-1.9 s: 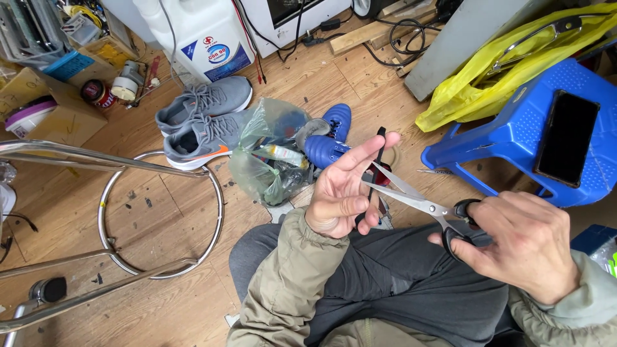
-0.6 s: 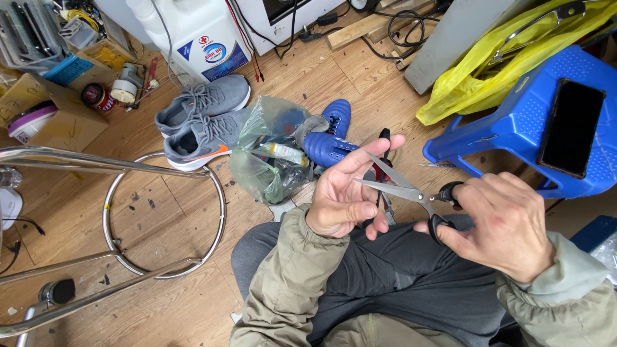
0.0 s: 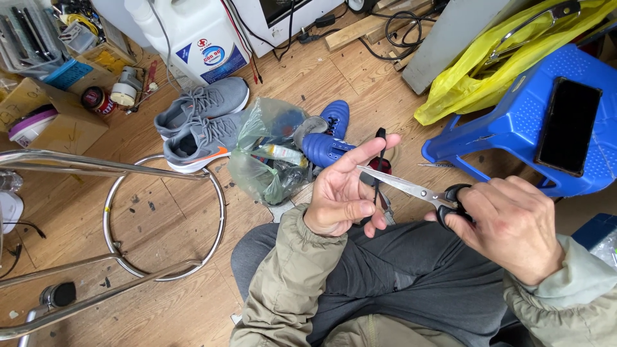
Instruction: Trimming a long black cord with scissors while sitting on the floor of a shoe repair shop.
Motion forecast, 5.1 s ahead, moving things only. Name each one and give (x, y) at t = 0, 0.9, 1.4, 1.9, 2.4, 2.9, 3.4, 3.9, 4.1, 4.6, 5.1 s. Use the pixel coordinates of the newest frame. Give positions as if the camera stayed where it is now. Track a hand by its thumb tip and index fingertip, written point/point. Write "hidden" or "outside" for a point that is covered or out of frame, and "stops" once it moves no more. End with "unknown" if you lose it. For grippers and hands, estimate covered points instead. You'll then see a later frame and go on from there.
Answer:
black-handled scissors: (424, 194) (468, 164) (460, 164) (455, 160) (412, 182) (402, 193) (402, 192) (409, 191) stops
long black cord: (377, 183) (373, 157) (364, 161) (365, 159) (348, 154) (343, 157) (341, 156) (344, 159) (343, 159) (343, 163) (334, 161)
left hand: (372, 211)/(380, 140) (367, 172)/(346, 137) (378, 171)/(335, 140) (374, 169)/(334, 136) (364, 167)/(321, 135) (361, 178)/(319, 140) (360, 176)/(320, 143) (361, 176)/(325, 146) (362, 177)/(326, 147) (355, 171)/(326, 146) (335, 167)/(312, 142)
right hand: (445, 209)/(469, 208) (398, 176)/(424, 154) (398, 183)/(421, 157) (396, 181)/(416, 155) (387, 200)/(407, 177) (402, 217)/(423, 202) (402, 215)/(425, 205) (413, 212)/(435, 201) (413, 213)/(433, 201) (410, 213)/(431, 209) (408, 214)/(430, 213)

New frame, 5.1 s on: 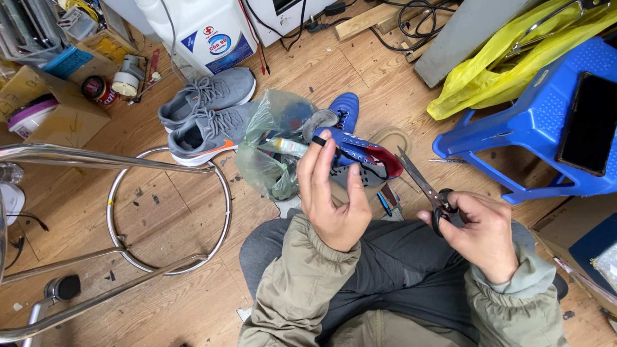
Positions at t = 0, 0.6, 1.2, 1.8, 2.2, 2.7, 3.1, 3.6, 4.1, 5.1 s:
black-handled scissors: (429, 192) (426, 197) (448, 195) (399, 194) (398, 196) (397, 197) (397, 197) (393, 193) stops
long black cord: (355, 162) (357, 165) (372, 161) (359, 156) (354, 157) (354, 158) (355, 158) (364, 161) (363, 163) (368, 161)
left hand: (354, 167)/(333, 141) (360, 175)/(350, 135) (370, 174)/(366, 134) (368, 172)/(337, 132) (363, 174)/(333, 135) (362, 172)/(333, 138) (361, 173)/(333, 139) (364, 177)/(340, 139) (367, 174)/(343, 140) (371, 177)/(349, 141)
right hand: (424, 215)/(447, 214) (420, 218)/(441, 214) (409, 214)/(421, 207) (397, 208)/(420, 208) (397, 210)/(416, 213) (396, 211)/(416, 214) (398, 211)/(417, 214) (388, 215)/(413, 210) (387, 208)/(410, 210) (385, 216)/(411, 203)

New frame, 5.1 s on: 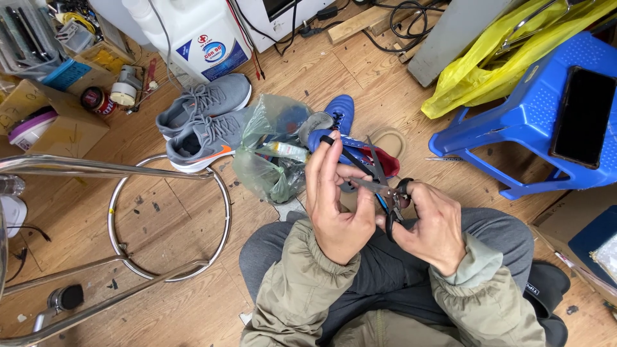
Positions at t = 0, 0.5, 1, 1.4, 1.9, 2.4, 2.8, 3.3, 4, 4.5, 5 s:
black-handled scissors: (387, 191) (390, 205) (392, 201) (395, 199) (399, 197) (451, 188) (418, 166) (470, 166) (441, 162) (359, 152) (416, 157)
long black cord: (356, 162) (353, 170) (357, 173) (359, 172) (362, 169) (353, 163) (348, 161) (335, 162) (320, 162) (322, 158) (312, 159)
left hand: (360, 177)/(336, 143) (363, 183)/(332, 140) (368, 195)/(341, 144) (368, 192)/(342, 143) (370, 191)/(342, 141) (364, 178)/(332, 126) (358, 174)/(325, 123) (284, 154)/(243, 126) (312, 162)/(274, 123) (325, 164)/(290, 123) (271, 151)/(225, 127)
right hand: (378, 216)/(403, 202) (381, 236)/(398, 228) (390, 234)/(412, 220) (397, 227)/(417, 218) (399, 223)/(417, 216) (401, 210)/(415, 189) (373, 189)/(387, 168) (419, 188)/(434, 165) (389, 177)/(409, 161) (332, 179)/(342, 161) (380, 177)/(391, 166)

